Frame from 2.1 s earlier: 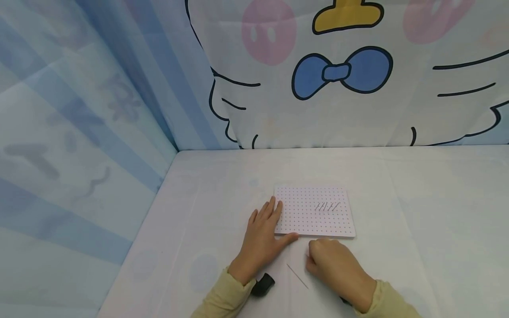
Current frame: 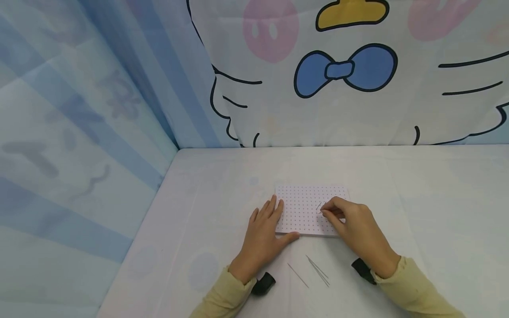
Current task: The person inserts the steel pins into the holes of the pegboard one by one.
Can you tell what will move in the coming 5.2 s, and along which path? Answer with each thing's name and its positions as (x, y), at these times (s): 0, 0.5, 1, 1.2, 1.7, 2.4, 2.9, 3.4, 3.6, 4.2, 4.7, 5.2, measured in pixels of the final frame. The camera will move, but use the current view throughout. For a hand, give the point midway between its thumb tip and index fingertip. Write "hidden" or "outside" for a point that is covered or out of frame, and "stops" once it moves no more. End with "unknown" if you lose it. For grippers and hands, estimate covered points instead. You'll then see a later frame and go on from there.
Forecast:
steel pin: (319, 272) (319, 272) (319, 272) (319, 272) (319, 272) (319, 272) (319, 272) (313, 260) (314, 260) (312, 258) (312, 254) (320, 237)
right hand: (322, 212) (322, 211) (322, 210) (322, 210) (321, 212) (323, 226) (318, 259) (324, 265) (325, 264) (321, 262) (321, 257) (322, 239)

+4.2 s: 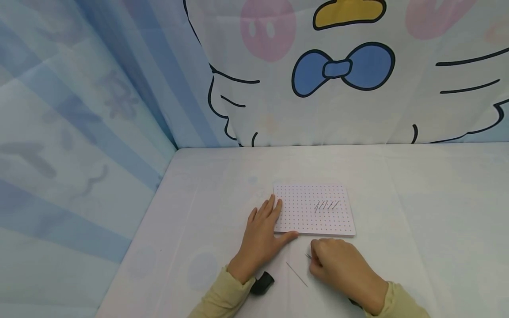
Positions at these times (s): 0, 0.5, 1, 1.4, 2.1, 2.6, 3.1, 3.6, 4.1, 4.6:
steel pin: (310, 257) (310, 253) (318, 236) (324, 221) (322, 208) stops
right hand: (319, 261) (319, 256) (320, 239) (325, 220) (324, 211) (323, 211) (327, 219) (316, 248) (318, 257) (324, 256)

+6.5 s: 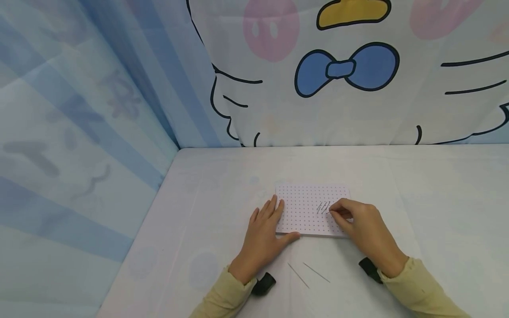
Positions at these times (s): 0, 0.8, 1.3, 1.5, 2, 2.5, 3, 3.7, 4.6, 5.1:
steel pin: (317, 272) (317, 272) (317, 272) (317, 272) (317, 272) (314, 267) (312, 264) hidden (335, 210) (334, 209)
right hand: (331, 213) (334, 217) (327, 231) (321, 243) (313, 264) (322, 267) (321, 262) (328, 237) (337, 214) (336, 212)

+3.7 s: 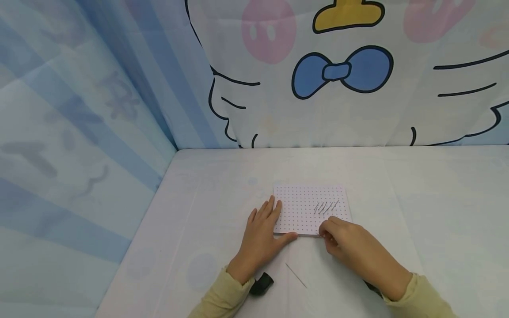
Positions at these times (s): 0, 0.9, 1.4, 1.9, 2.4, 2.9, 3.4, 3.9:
right hand: (325, 237) (333, 214) (333, 212) (332, 212) (335, 216) (322, 235) (305, 261) (301, 273)

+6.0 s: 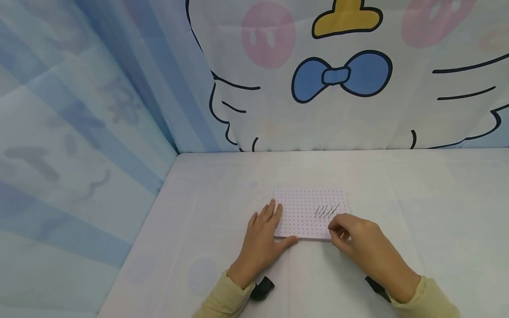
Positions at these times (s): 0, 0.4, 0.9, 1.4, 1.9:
steel pin: (330, 232) (338, 220) (335, 212) stops
right hand: (331, 232) (339, 220) (336, 217) (335, 216) (341, 218)

